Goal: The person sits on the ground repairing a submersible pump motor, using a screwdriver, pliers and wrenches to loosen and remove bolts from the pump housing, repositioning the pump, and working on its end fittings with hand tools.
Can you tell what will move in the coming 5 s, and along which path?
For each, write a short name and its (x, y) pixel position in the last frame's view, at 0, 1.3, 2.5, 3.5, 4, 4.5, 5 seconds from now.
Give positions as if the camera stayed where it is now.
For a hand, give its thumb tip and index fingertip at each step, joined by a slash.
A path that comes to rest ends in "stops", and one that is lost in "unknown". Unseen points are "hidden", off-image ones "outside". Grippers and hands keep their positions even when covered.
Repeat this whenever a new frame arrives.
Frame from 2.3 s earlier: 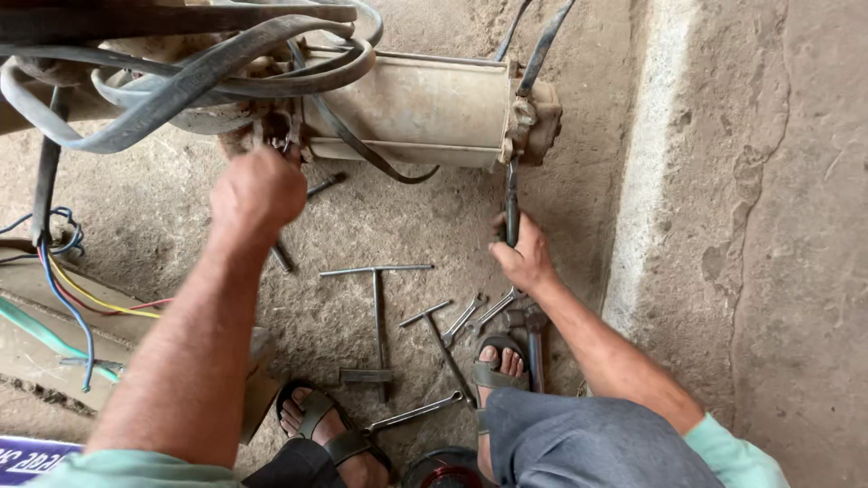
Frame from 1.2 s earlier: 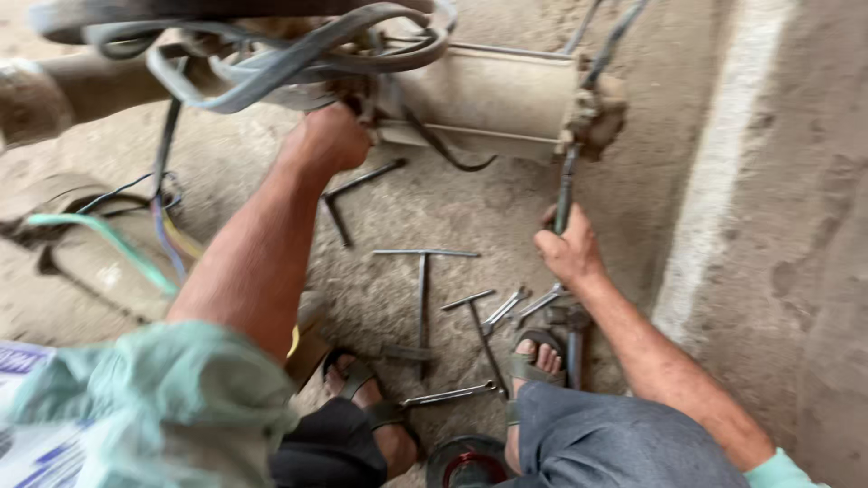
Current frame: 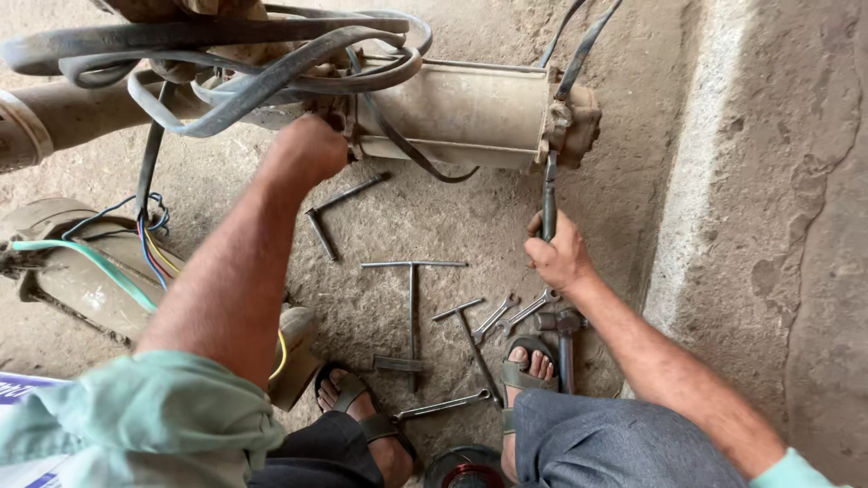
green-handled pliers: (549, 197) (552, 201) (566, 207) (558, 210) (559, 209) (562, 213) (573, 212)
left hand: (330, 139)/(323, 154) (348, 163)/(340, 172) (352, 167)/(346, 171) (351, 162)/(343, 164) (348, 165)/(345, 177) (346, 155)/(339, 164) (351, 159)/(346, 161)
right hand: (530, 241)/(533, 229) (539, 249)/(532, 227) (559, 236)/(545, 224) (555, 247)/(539, 231) (549, 250)/(546, 237) (556, 256)/(543, 228) (573, 245)/(553, 230)

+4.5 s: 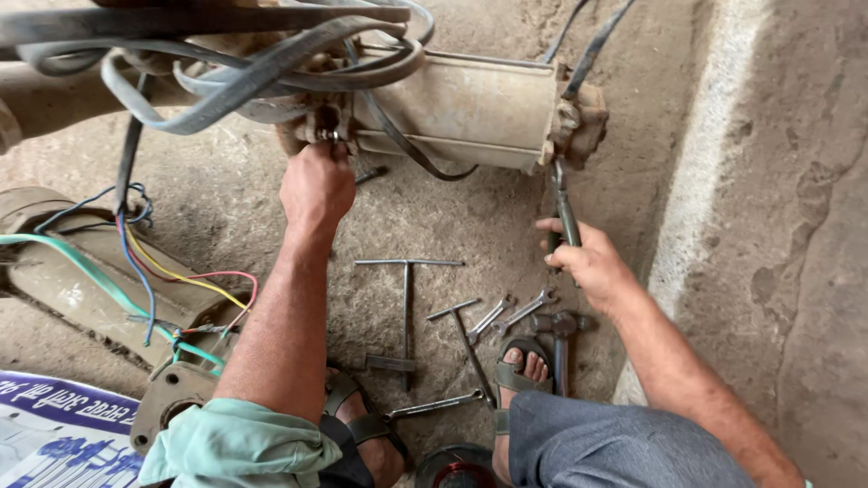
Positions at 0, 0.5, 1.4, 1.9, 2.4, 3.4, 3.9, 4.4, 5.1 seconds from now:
green-handled pliers: (563, 214) (576, 215) (573, 208) (586, 281) (585, 255) (572, 252) stops
small silver open-end spanner: (332, 140) (339, 149) (346, 118) (336, 151) (370, 191) (405, 198) (392, 176) (445, 230) (444, 222)
long thin tie bolt: (454, 142) (451, 143) (455, 137) (451, 134) (451, 134) (458, 142) (574, 161) (683, 201) (771, 246)
left hand: (341, 147)/(333, 157) (346, 152)/(341, 153) (352, 138)/(343, 140) (327, 167)/(320, 157) (373, 201)/(369, 200) (401, 210)/(398, 190) (388, 193)/(386, 166) (442, 238)/(438, 230) (451, 234)/(447, 232)
right hand: (555, 257)/(542, 228) (574, 248)/(553, 232) (563, 235)/(555, 217) (588, 315)/(580, 298) (593, 282)/(597, 271) (563, 159)/(570, 155) (688, 178)/(694, 172) (787, 246)/(795, 235) (730, 322)/(761, 314)

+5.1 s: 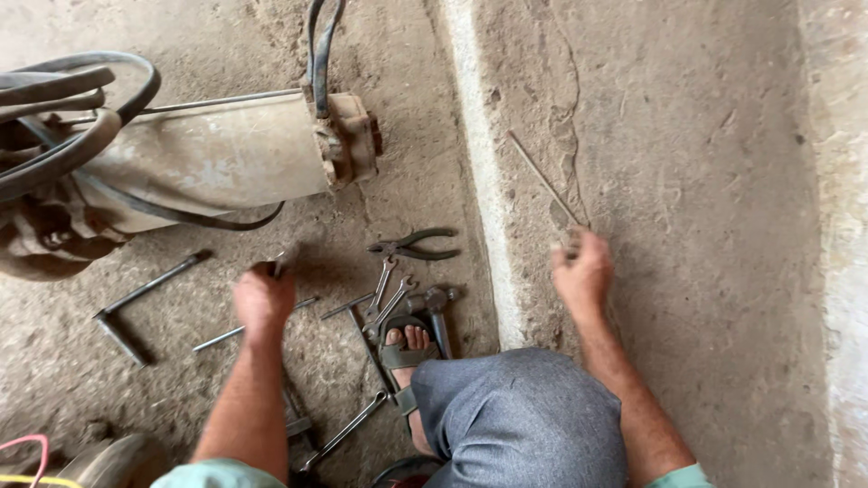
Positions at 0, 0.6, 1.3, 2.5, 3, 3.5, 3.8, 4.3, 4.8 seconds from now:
beige submersible pump with coiled cable: (156, 165) (156, 165) (156, 165) (135, 159) (149, 142) (149, 118) (158, 102) (175, 84) (175, 86)
small silver open-end spanner: (281, 262) (388, 276) (177, 316) hidden hidden hidden outside outside outside
left hand: (292, 270)/(289, 269) (419, 296)/(407, 294) (172, 303)/(182, 304) unknown
right hand: (548, 249)/(565, 233) (427, 310)/(423, 296) (574, 223)/(586, 216) (315, 164)/(299, 96) (310, 105)/(319, 81) (301, 53)/(313, 33) (322, 46)/(328, 37) (329, 55)/(341, 48) (320, 54)/(334, 62)

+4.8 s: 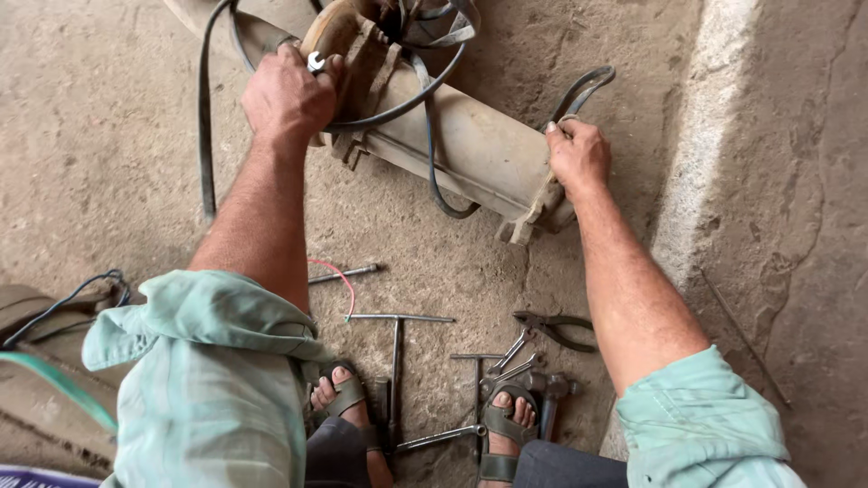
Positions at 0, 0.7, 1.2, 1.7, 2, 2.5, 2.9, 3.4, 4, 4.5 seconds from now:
beige submersible pump with coiled cable: (420, 125) (399, 169) (386, 179) (401, 194) stops
small silver open-end spanner: (315, 64) (292, 143) (471, 249) (436, 253) (398, 264) (382, 261) (335, 226) (335, 208) hidden hidden
left hand: (336, 61)/(296, 76) (325, 152)/(290, 151) (453, 259)/(448, 245) (435, 253)/(452, 255) (405, 268)/(410, 261) (382, 268)/(391, 270) (334, 239)/(325, 239) (326, 219)/(325, 218) (333, 192)/(324, 185) (340, 201)/(335, 194)
right hand: (550, 127)/(557, 134) (538, 155)/(547, 154) (544, 165)/(567, 127) (621, 271)/(627, 248) (564, 354)/(572, 346) (563, 355)/(579, 343) (561, 343)/(580, 324) (558, 340)/(580, 322) (561, 346)/(573, 330) (626, 329)/(629, 294)

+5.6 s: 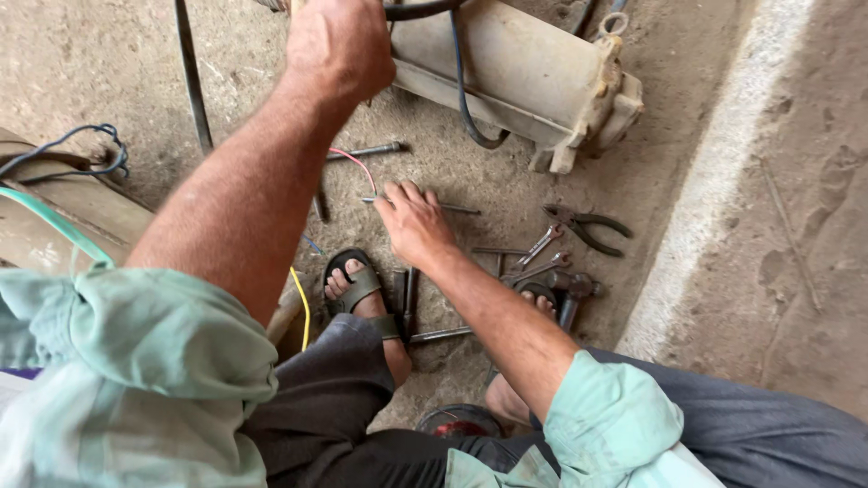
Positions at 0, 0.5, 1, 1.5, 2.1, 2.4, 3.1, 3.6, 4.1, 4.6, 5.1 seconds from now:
green-handled pliers: (586, 226) (586, 226) (586, 226) (586, 226) (586, 226) (586, 226) (573, 220) (562, 231) (570, 249) stops
L-shaped socket wrench: (350, 153) (379, 148) (431, 232) (413, 218) (422, 241) stops
small dark T-handle socket wrench: (499, 263) (499, 263) (499, 263) (499, 263) (499, 263) (499, 263) (499, 263) (499, 263) (499, 263) (490, 319) (622, 222)
left hand: (362, 48)/(358, 34) (357, 57)/(356, 58) (359, 49)/(353, 46) (362, 48)/(354, 47) (371, 60)/(358, 35) (365, 56)/(347, 41) (357, 53)/(337, 41) (345, 57)/(353, 36) (357, 52)/(352, 50) (349, 49)/(346, 41) (351, 59)/(343, 45)
right hand: (394, 217)/(382, 200) (402, 194)/(407, 184) (415, 231)/(421, 218) (415, 257)/(420, 245) (570, 245)/(580, 222) (491, 257)/(490, 241) (564, 248)/(575, 207) (554, 250)/(573, 239) (520, 251)/(532, 234) (484, 276)/(494, 256) (691, 187)/(686, 188)

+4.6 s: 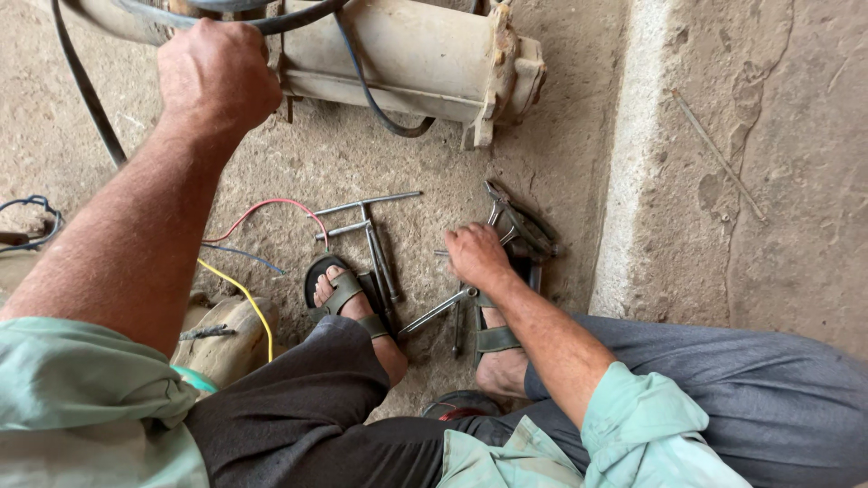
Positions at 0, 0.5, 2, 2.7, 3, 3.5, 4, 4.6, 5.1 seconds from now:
green-handled pliers: (521, 218) (521, 218) (521, 218) (521, 218) (521, 218) (521, 218) (521, 218) (527, 176) (500, 179)
small dark T-handle socket wrench: (458, 301) (544, 178) (568, 123) (576, 121) (563, 143) (559, 146) (542, 169) (563, 170) (563, 170)
left hand: (253, 71)/(248, 64) (257, 79)/(246, 69) (255, 81)/(252, 72) (256, 85)/(255, 75) (256, 86)/(254, 75) (254, 80)/(249, 77) (258, 80)/(252, 71) (272, 71)/(257, 70) (273, 76)/(256, 70)
right hand: (451, 263)/(456, 241) (613, 130)/(611, 133) (603, 112)/(637, 118) (637, 92)/(652, 102) (649, 123)/(628, 147) (627, 135)/(622, 147) (547, 181)/(569, 183) (517, 203)/(523, 204) (492, 203)/(490, 194)

